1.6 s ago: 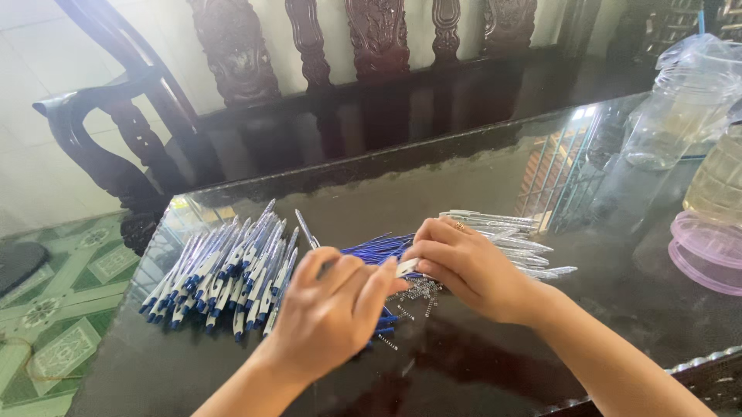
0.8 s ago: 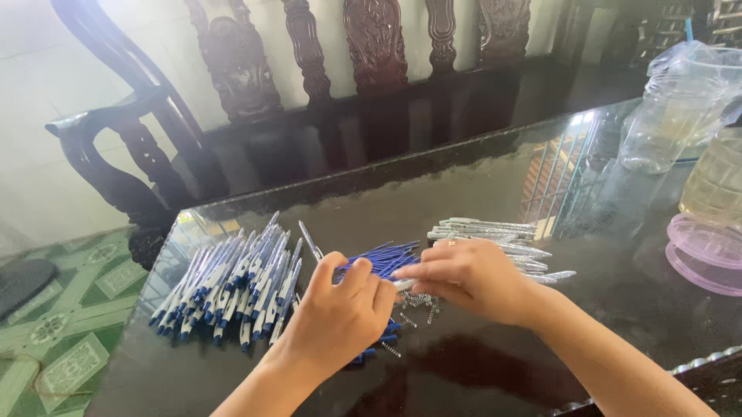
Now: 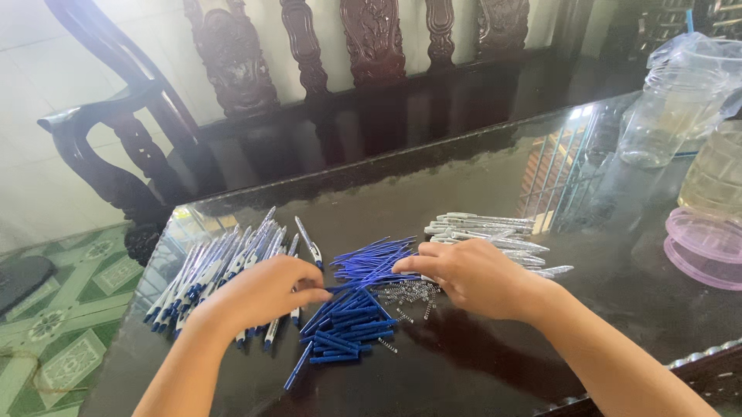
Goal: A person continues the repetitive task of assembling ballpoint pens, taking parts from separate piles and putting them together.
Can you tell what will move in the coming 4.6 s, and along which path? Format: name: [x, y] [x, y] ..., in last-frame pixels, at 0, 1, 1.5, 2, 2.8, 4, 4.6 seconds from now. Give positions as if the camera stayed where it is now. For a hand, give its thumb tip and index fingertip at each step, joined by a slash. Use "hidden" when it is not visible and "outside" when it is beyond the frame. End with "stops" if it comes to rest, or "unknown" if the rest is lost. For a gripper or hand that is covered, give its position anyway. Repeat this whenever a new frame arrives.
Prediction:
clear pen with white clip: [427, 276] [449, 254] [453, 251] hidden hidden hidden hidden
clear pen with white clip: [310, 243] [310, 243] [308, 240] [318, 240] [354, 228] [373, 281] [428, 253]
left hand: [325, 297]/[327, 297] [347, 270]/[343, 262] [328, 268]/[315, 264] [300, 263]/[302, 258] [335, 247]/[331, 246] [357, 289]/[353, 308] [329, 300]/[322, 316]
right hand: [437, 272]/[408, 274] [436, 266]/[422, 270] [442, 278]/[441, 281] [455, 258]/[439, 248] [434, 244]/[426, 220] [407, 283]/[394, 279] [432, 252]/[419, 253]

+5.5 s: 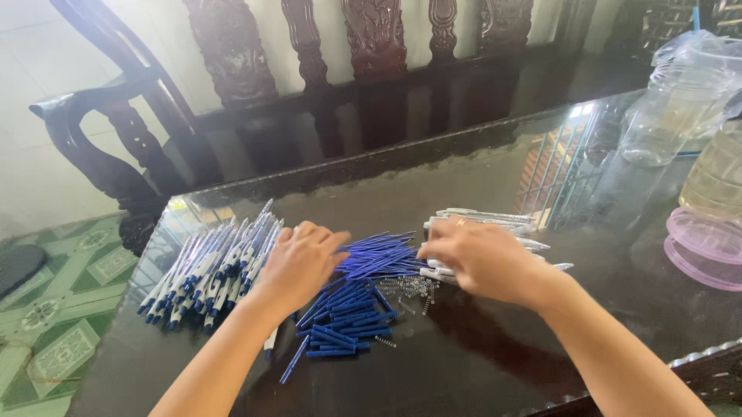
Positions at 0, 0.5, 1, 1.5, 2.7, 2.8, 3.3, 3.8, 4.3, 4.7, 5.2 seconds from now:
clear pen with white clip: [441, 246] [459, 222] [455, 222] hidden hidden hidden hidden hidden hidden hidden hidden
clear pen with white clip: hidden hidden hidden [290, 247] [288, 235] [288, 238] [319, 224] [403, 267] [398, 273] [400, 283] [402, 282]
left hand: [342, 255]/[345, 243] [305, 296]/[287, 288] [293, 287]/[279, 265] [291, 290]/[285, 280] [320, 263]/[302, 254] [321, 278]/[302, 259] [302, 245]/[300, 245] [380, 272]/[380, 266] [387, 284]/[372, 290] [382, 292]/[376, 312] [385, 289]/[369, 298]
right hand: [443, 263]/[432, 263] [458, 239]/[444, 240] [447, 238]/[431, 231] [448, 240]/[438, 227] [444, 243]/[436, 230] [444, 243]/[436, 232] [434, 242]/[422, 224] [410, 273]/[413, 263] [427, 270]/[384, 267] [408, 286]/[385, 280] [410, 287]/[379, 280]

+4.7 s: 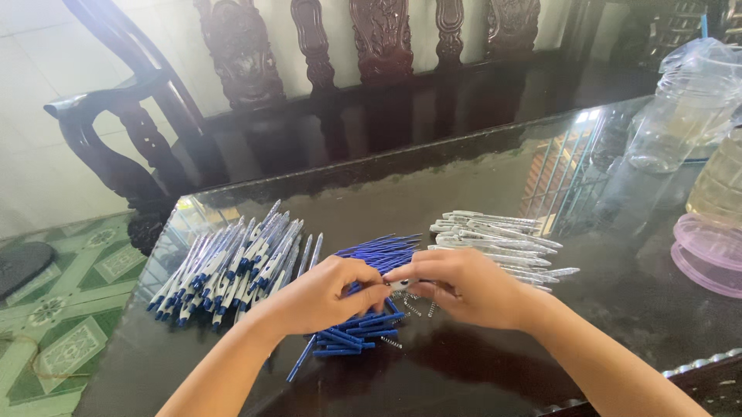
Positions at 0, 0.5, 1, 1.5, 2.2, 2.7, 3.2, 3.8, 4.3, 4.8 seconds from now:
clear pen with white clip: [402, 285] [404, 284] [403, 282] [398, 282] [439, 274] [422, 268] [451, 270] [459, 230] hidden hidden
clear pen with white clip: [315, 254] [315, 254] [315, 254] [315, 254] [315, 254] [315, 254] [315, 254] [315, 254] [299, 239] [371, 246]
left hand: [385, 293]/[379, 313] [388, 290]/[372, 299] [388, 288]/[370, 304] [387, 287]/[368, 295] [337, 334]/[313, 348] [379, 259]/[379, 278] [359, 256]/[343, 250] [311, 292]/[309, 282] [314, 291]/[303, 284] [385, 272]/[387, 266]
right hand: [410, 288]/[388, 281] [413, 289]/[382, 281] [411, 290]/[385, 273] [404, 290]/[381, 274] [449, 279]/[409, 273] [428, 271]/[401, 266] [443, 274]/[422, 279] [450, 249]/[436, 237] [433, 256]/[418, 233] [433, 280]/[391, 246]

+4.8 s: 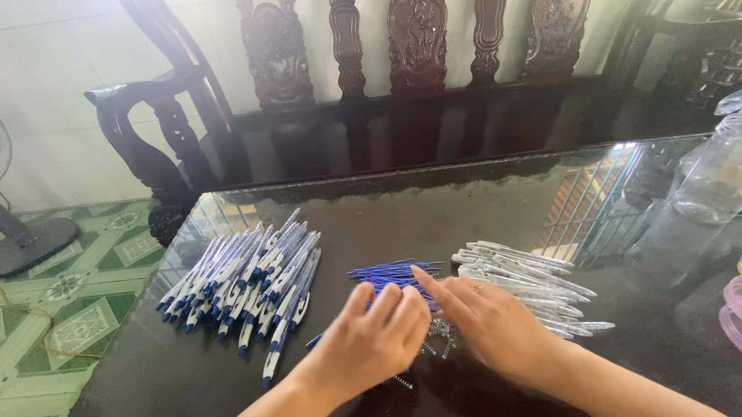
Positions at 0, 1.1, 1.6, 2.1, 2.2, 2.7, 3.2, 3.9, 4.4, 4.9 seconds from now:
clear pen with white clip: [424, 309] [429, 327] [425, 307] [465, 300] [464, 296] [486, 262] hidden hidden hidden hidden
clear pen with white clip: [303, 302] hidden hidden hidden hidden hidden [314, 277] [421, 304] [426, 305] [414, 316]
left hand: [412, 306]/[414, 298] [371, 345]/[338, 362] [400, 310]/[389, 304] [379, 287]/[366, 280] [369, 277]/[356, 273] [317, 295]/[309, 285] [298, 302]/[298, 297] [404, 300]/[397, 294] [405, 310]/[377, 309] [396, 324]/[379, 340]
right hand: [458, 315]/[418, 274] [474, 332]/[402, 320] [473, 318]/[414, 299] [497, 304]/[451, 303] [491, 310]/[445, 304] [476, 275]/[470, 268] [462, 286]/[448, 273] [440, 324]/[421, 289] [450, 309]/[439, 302] [477, 327]/[407, 311]

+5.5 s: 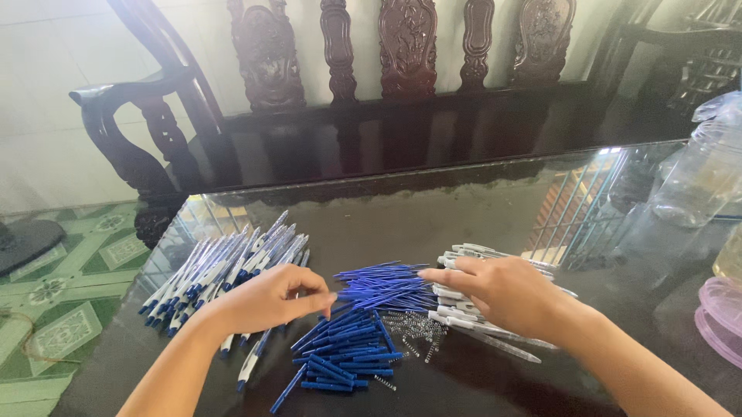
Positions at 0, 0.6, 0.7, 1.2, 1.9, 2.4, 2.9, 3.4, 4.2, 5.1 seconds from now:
clear pen with white clip: [452, 285] [446, 299] [464, 285] [468, 297] hidden hidden hidden hidden hidden hidden
clear pen with white clip: [303, 262] [302, 263] [302, 263] [302, 263] [339, 258] [412, 300] [414, 314] [446, 305] [463, 277] [454, 276]
left hand: [331, 302]/[326, 325] [368, 300]/[380, 292] [355, 290]/[363, 280] [305, 291]/[289, 288] [320, 262]/[320, 264] [392, 305]/[401, 285] [412, 324]/[380, 323] [368, 315]/[341, 340] [356, 286]/[353, 284] [356, 289]/[356, 292]
right hand: [468, 288]/[429, 277] [456, 305]/[417, 290] [490, 303]/[445, 289] [456, 306]/[452, 317] [443, 284]/[432, 238] [433, 310]/[416, 286] [431, 316]/[416, 310] [470, 311]/[414, 300] [467, 284]/[439, 281] [424, 281]/[425, 276]

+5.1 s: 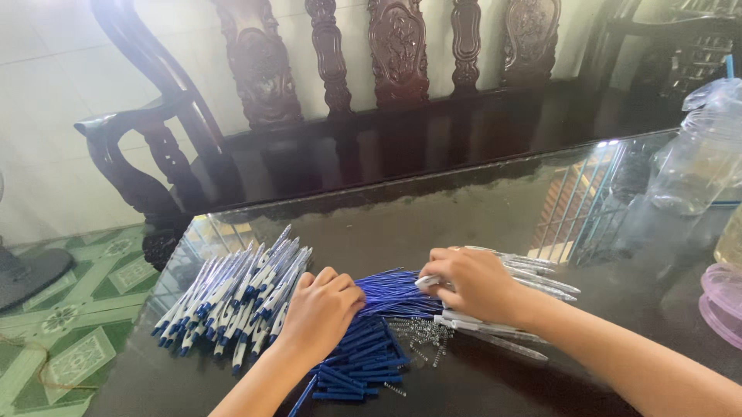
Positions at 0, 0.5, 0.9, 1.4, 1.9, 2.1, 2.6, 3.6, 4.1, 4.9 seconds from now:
clear pen with white clip: [454, 281] [445, 288] [458, 283] [457, 267] [463, 268] [462, 268] [470, 263] [470, 263] [470, 263] hidden
clear pen with white clip: hidden hidden hidden hidden [288, 322] [289, 326] [394, 312] [400, 320] [434, 298] [450, 283]
left hand: [358, 300]/[359, 303] [359, 295]/[357, 293] [356, 294]/[354, 291] [294, 299]/[284, 300] [256, 368]/[265, 362] [275, 358]/[269, 345] [380, 325]/[389, 313] [388, 329]/[367, 334] [365, 348]/[339, 337] [351, 301]/[356, 290]
right hand: [425, 288]/[426, 283] [418, 303]/[421, 288] [434, 295]/[438, 286] [445, 274]/[435, 266] [442, 274]/[441, 259] [441, 270]/[438, 257] [416, 319]/[386, 298] [410, 323]/[390, 319] [447, 302]/[405, 293] [456, 294]/[426, 289]

